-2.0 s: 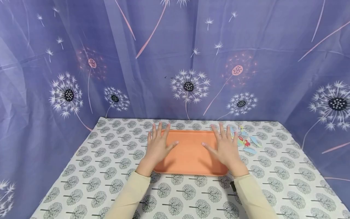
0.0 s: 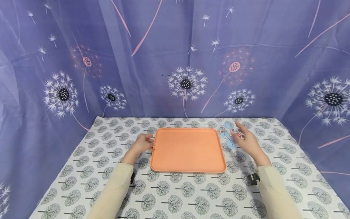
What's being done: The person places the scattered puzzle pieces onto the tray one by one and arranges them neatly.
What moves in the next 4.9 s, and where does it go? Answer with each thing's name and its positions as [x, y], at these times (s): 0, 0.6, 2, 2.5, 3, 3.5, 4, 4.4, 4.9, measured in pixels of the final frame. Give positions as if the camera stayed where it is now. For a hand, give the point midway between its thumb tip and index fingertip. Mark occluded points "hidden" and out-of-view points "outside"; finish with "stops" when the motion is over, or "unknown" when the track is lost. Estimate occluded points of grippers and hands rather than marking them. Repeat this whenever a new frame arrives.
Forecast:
light blue puzzle piece: [230, 144] [230, 144] [230, 144] [229, 144] [228, 143] [219, 136] [206, 132] [195, 130] [182, 128]
right hand: [236, 126] [235, 134] [231, 144] [231, 143] [231, 139] [222, 134] [209, 130] [199, 128] [186, 126]

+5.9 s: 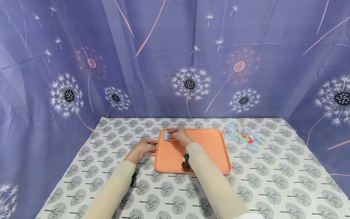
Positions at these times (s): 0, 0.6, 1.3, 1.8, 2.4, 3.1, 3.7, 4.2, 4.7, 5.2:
narrow blue patterned puzzle piece: [227, 134] [227, 134] [227, 134] [227, 134] [227, 134] [227, 134] [226, 132] [226, 130] [224, 128] [212, 123]
right hand: [169, 134] [168, 135] [175, 130] [190, 124] [218, 120] [229, 127] [229, 131] [231, 127] [228, 122] [215, 120]

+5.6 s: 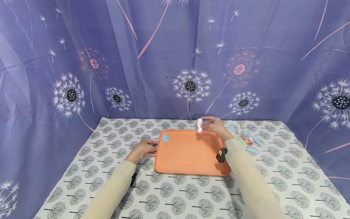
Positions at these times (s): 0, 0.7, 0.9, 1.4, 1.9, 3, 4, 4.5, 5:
narrow blue patterned puzzle piece: [200, 125] [181, 131] [176, 134] [172, 137] stops
right hand: [203, 123] [183, 128] [180, 130] [175, 134] [174, 135] [193, 124] [233, 128] [238, 134] [236, 137]

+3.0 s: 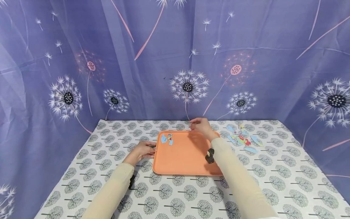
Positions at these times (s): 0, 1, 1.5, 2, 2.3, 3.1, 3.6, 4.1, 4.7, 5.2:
blue and yellow puzzle piece: [231, 140] [231, 140] [231, 140] [231, 138] [231, 138] [221, 131] [211, 129] [196, 129] [182, 130] [177, 135]
right hand: [191, 125] [231, 128] [236, 134] [234, 137] [234, 136] [226, 128] [215, 126] [201, 126] [186, 128] [181, 133]

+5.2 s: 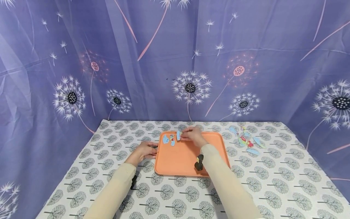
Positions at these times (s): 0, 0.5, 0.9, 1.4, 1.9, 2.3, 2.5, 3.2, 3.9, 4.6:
right hand: [184, 133] [183, 134] [182, 135] [182, 136] [183, 135] [184, 132] [185, 131] [194, 123] [214, 122] [234, 125]

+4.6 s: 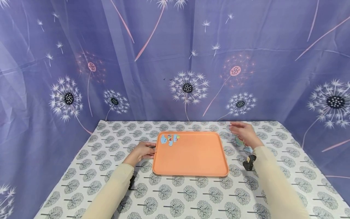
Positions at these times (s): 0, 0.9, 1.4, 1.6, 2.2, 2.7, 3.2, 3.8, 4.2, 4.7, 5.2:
green and red puzzle piece: [239, 142] [239, 142] [240, 140] [240, 140] [240, 139] [239, 139] [236, 135] [223, 129] [212, 127] [201, 128] [191, 131]
right hand: [231, 125] [244, 136] [242, 139] [242, 140] [242, 140] [242, 136] [239, 132] [226, 127] [216, 124] [205, 127] [195, 129]

